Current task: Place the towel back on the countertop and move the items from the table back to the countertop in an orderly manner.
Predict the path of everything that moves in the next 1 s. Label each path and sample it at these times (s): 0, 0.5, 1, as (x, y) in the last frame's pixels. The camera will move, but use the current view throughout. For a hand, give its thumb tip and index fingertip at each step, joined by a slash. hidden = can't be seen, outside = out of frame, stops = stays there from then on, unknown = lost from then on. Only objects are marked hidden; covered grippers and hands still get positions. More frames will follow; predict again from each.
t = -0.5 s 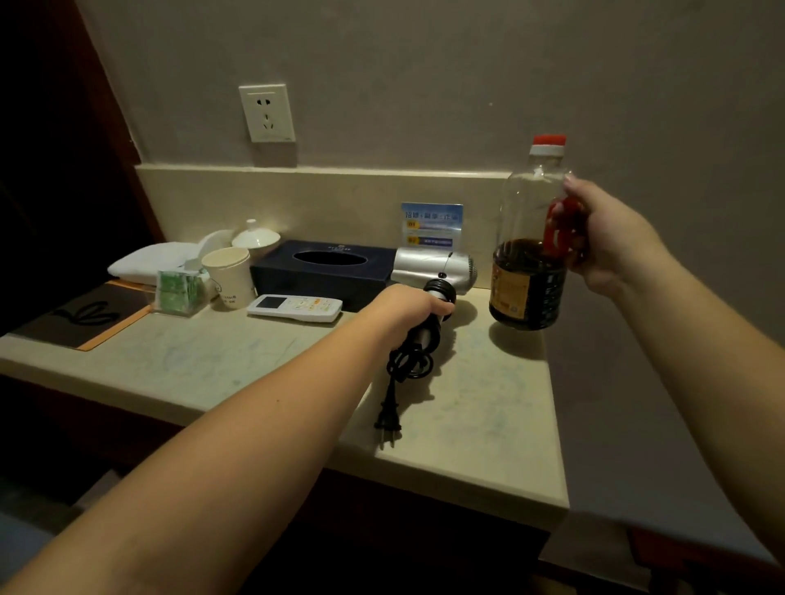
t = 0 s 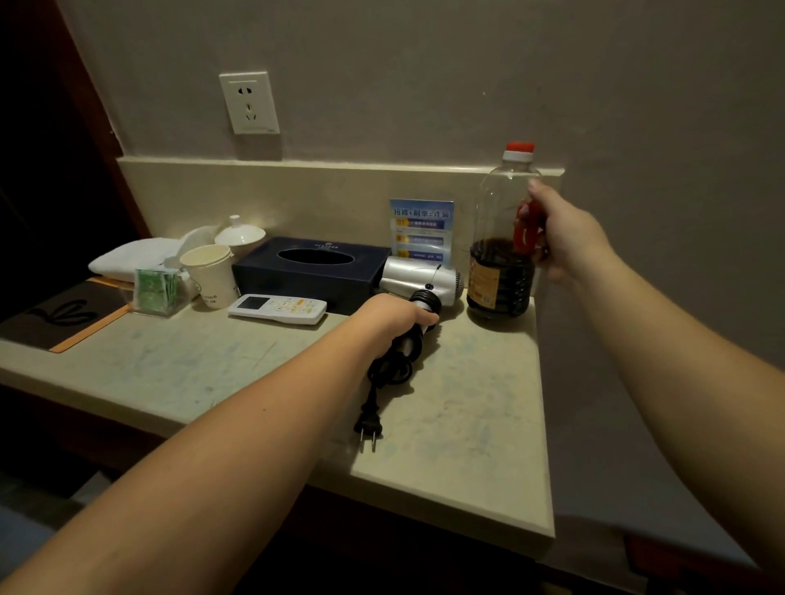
right hand: (526, 181)/(521, 204) (517, 188)/(511, 213) (515, 193)/(503, 219)

